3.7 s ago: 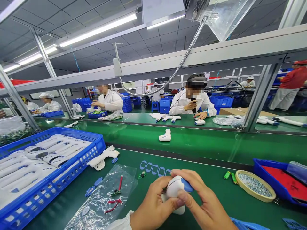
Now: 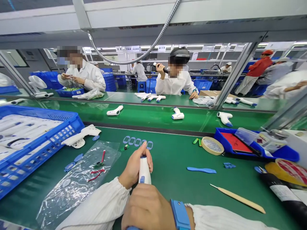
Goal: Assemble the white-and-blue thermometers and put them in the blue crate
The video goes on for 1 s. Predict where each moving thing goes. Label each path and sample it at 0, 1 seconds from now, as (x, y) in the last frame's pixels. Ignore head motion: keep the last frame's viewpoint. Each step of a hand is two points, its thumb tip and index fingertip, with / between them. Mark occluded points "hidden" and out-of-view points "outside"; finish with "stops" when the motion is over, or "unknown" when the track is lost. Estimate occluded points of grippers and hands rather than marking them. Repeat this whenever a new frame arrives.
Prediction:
white-and-blue thermometer: (144, 176) (172, 173)
left hand: (147, 142)/(149, 161) (157, 117)/(162, 113)
right hand: (123, 226)/(123, 227) (177, 129)/(162, 135)

